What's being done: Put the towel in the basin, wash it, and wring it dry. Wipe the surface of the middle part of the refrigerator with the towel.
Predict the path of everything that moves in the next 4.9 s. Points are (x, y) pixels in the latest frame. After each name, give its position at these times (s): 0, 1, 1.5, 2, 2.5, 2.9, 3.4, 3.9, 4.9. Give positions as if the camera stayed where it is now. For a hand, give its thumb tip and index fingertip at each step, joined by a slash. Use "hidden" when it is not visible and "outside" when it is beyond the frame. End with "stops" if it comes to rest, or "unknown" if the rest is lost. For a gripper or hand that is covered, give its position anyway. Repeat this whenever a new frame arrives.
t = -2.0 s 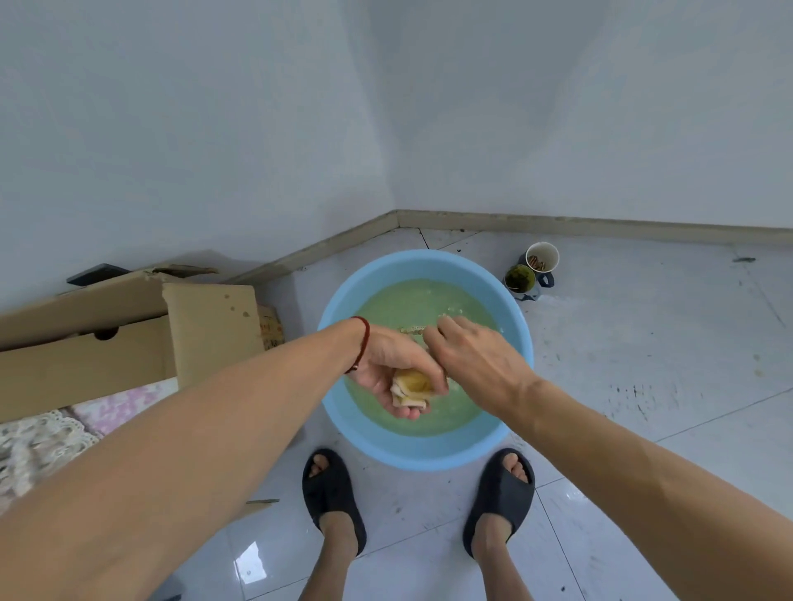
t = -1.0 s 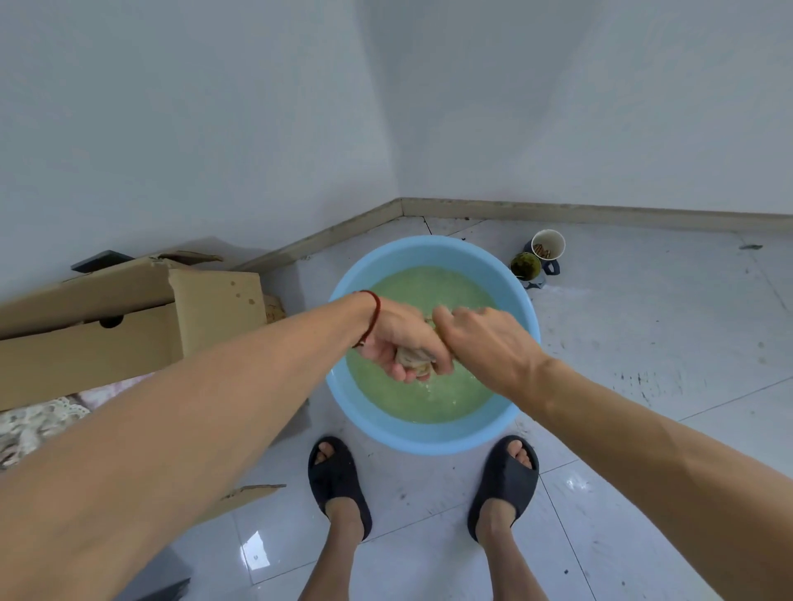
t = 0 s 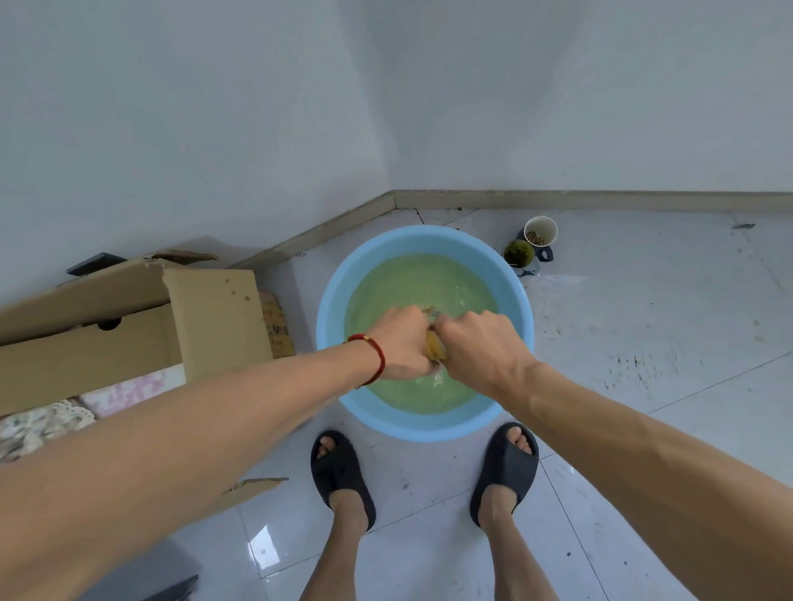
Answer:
left hand: (433, 363)/(423, 359) (405, 317)/(412, 325) (421, 363)/(412, 363) (425, 386)/(415, 373) unknown
right hand: (452, 343)/(444, 331) (401, 391)/(398, 380) (436, 345)/(424, 326) (437, 345)/(436, 325) unknown

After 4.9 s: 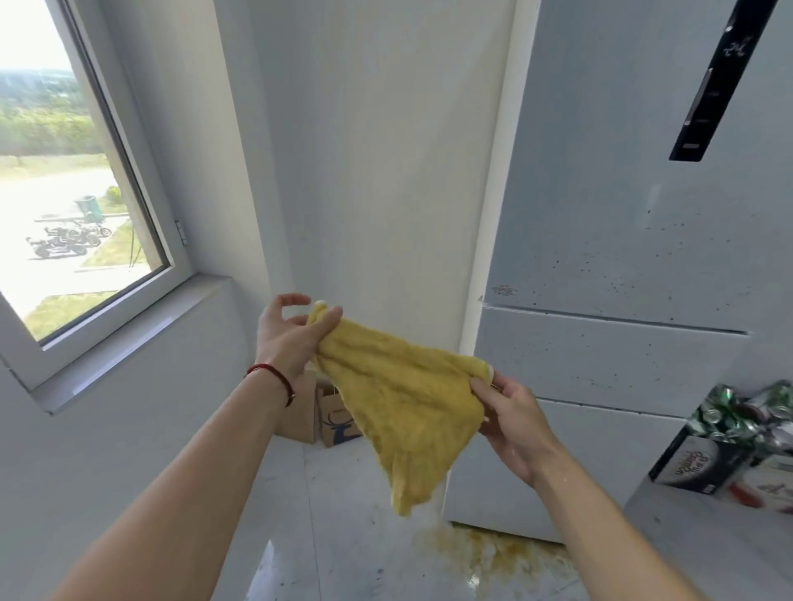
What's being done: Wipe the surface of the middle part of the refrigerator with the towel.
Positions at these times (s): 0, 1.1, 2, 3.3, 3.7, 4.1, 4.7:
yellow towel with white trim: (404, 399) (495, 428) (540, 349) (618, 280) (658, 337) (696, 351) (619, 280)
left hand: (346, 307)/(320, 310) (435, 407)/(430, 366) (461, 305)/(465, 294) (520, 227)/(533, 247) (577, 263)/(559, 277) (688, 285)/(674, 301) (615, 258)/(614, 259)
right hand: (466, 384)/(453, 376) (571, 410)/(564, 384) (633, 334)/(627, 320) (758, 228)/(753, 233) (786, 306)/(775, 323) (717, 306)/(709, 301) (647, 322)/(655, 300)

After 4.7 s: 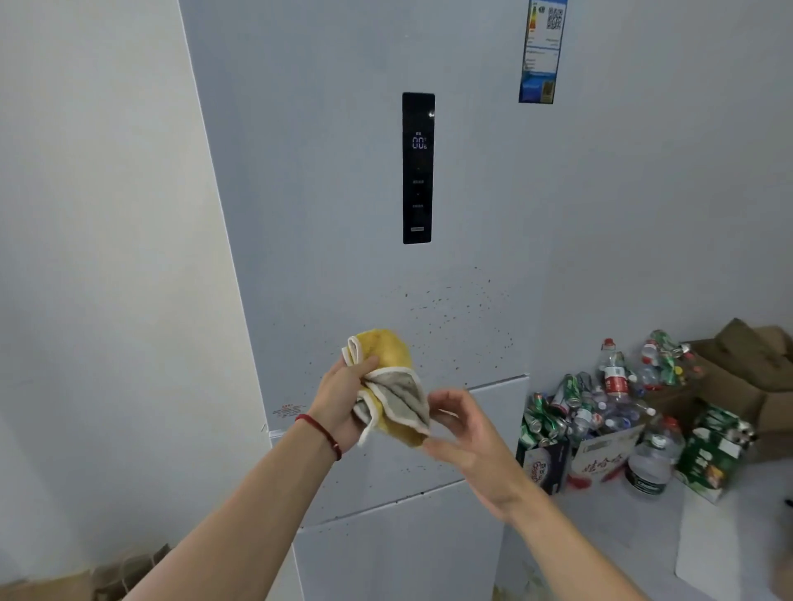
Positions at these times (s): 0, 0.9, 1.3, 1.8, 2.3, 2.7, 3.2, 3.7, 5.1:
yellow towel with white trim: (388, 388) (414, 411) (435, 357) (253, 300) (420, 267) (443, 264) (466, 229) (504, 287) (359, 340)
left hand: (379, 360)/(383, 356) (400, 362)/(405, 360) (362, 331)/(375, 310) (183, 286)/(183, 270) (227, 297)/(239, 268) (367, 254)/(370, 236) (414, 249)/(425, 225) (294, 313)/(295, 278) (250, 346)/(245, 314)
right hand: (420, 442)/(425, 404) (475, 427)/(473, 433) (471, 323)/(428, 324) (213, 336)/(216, 291) (402, 274)/(434, 242) (421, 283)/(436, 243) (435, 247)/(443, 203) (487, 278)/(523, 270) (323, 346)/(366, 322)

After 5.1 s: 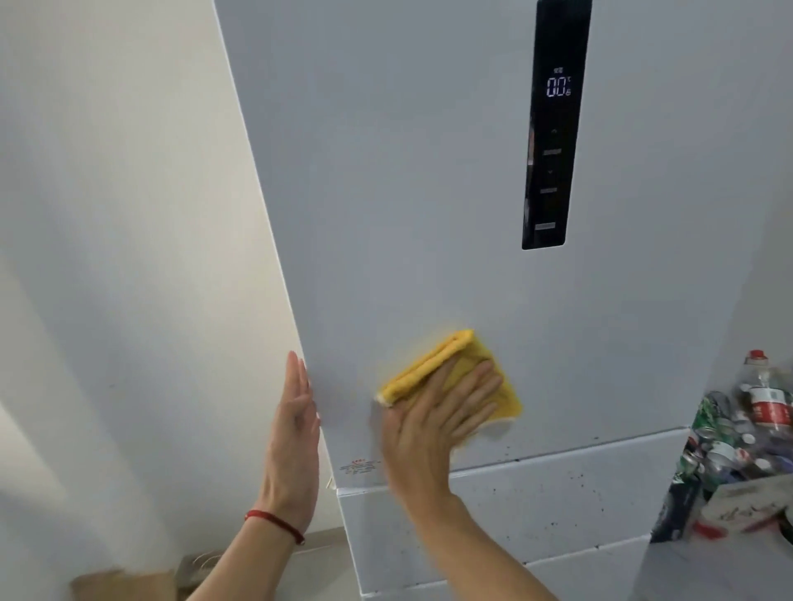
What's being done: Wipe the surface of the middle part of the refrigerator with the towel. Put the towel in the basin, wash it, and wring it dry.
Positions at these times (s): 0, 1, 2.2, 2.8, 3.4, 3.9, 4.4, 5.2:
yellow towel with white trim: (452, 383) (356, 457) (532, 442) (437, 496) (677, 449) (408, 496) outside hidden
refrigerator middle door: (514, 511) (514, 511) (514, 511) (516, 533) (506, 527) (506, 519) (506, 519) hidden
left hand: (309, 398)/(304, 348) (199, 502)/(210, 486) (349, 506)/(332, 477) (347, 532)/(326, 522) (347, 514)/(335, 510) (323, 540)/(323, 498) outside unknown
right hand: (403, 390)/(460, 358) (328, 446)/(372, 452) (495, 445)/(531, 440) (454, 526)/(422, 498) (684, 474)/(663, 445) (400, 514)/(393, 491) (262, 597)/(245, 592) unknown

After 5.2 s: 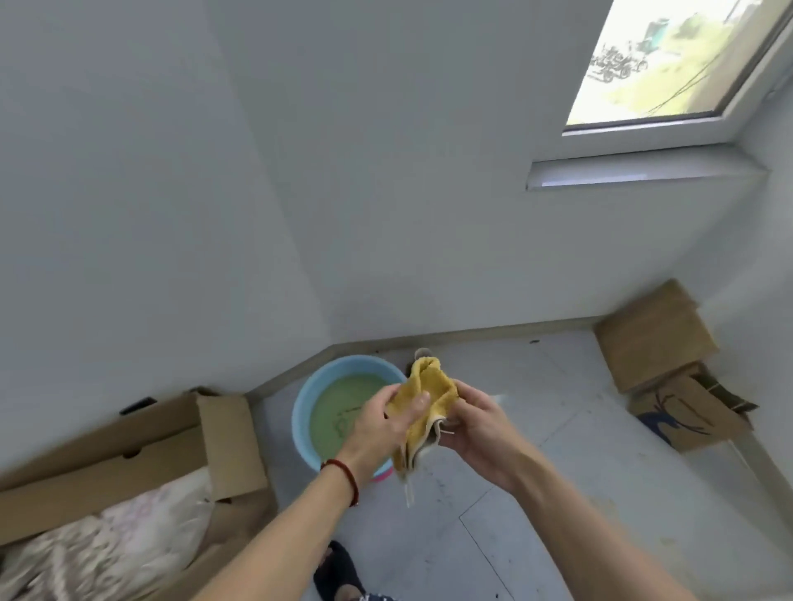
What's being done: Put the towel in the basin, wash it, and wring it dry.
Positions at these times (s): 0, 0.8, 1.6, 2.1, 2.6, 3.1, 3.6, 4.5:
yellow towel with white trim: (421, 406) (358, 406) (356, 412) (355, 423) (353, 424) (355, 425) (353, 415) (334, 401)
left hand: (423, 397)/(418, 393) (320, 419)/(326, 414) (348, 410)/(358, 420) (341, 406)/(346, 425) (335, 423)/(333, 436) (343, 422)/(353, 431) (344, 408)/(356, 422) (329, 382)/(334, 388)
right hand: (439, 408)/(419, 393) (392, 391)/(379, 389) (350, 401)/(356, 411) (357, 410)/(353, 408) (355, 404)/(363, 398) (344, 407)/(354, 416) (348, 407)/(345, 414) (343, 414)/(340, 397)

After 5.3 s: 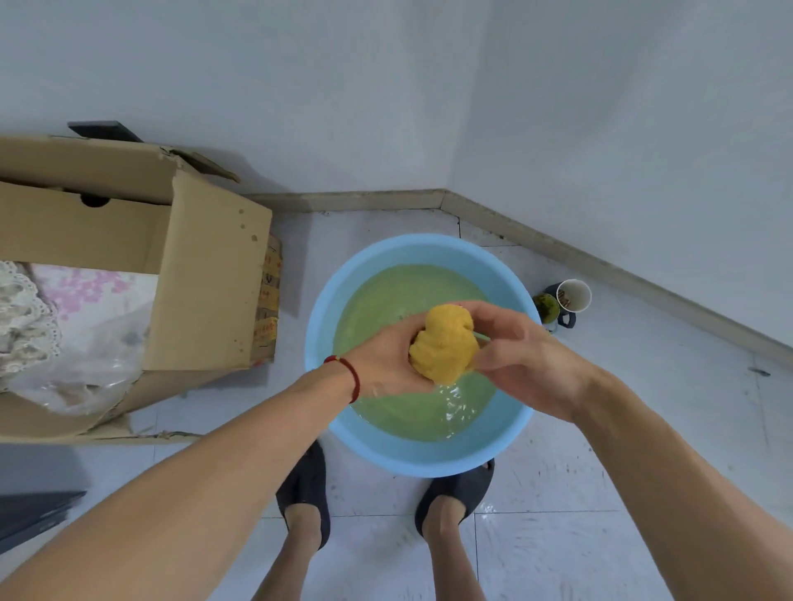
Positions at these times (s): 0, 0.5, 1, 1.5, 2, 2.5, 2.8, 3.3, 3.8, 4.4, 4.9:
yellow towel with white trim: (444, 343) (440, 376) (434, 361) (437, 360) (427, 360) (428, 392) (433, 360) (432, 370) (413, 379) hidden hidden
left hand: (437, 386)/(457, 338) (412, 342)/(435, 332) (398, 373)/(404, 369) (417, 335)/(430, 332) (403, 367)/(405, 369) (424, 344)/(425, 352) (413, 344)/(422, 343) (418, 400)/(419, 382) (411, 440)/(414, 383) unknown
right hand: (472, 353)/(437, 322) (412, 377)/(409, 388) (422, 378)/(428, 358) (425, 392)/(431, 387) (425, 389)/(432, 369) (408, 404)/(377, 393) (422, 379)/(427, 371) (434, 365)/(428, 343) (413, 427)/(444, 378) unknown

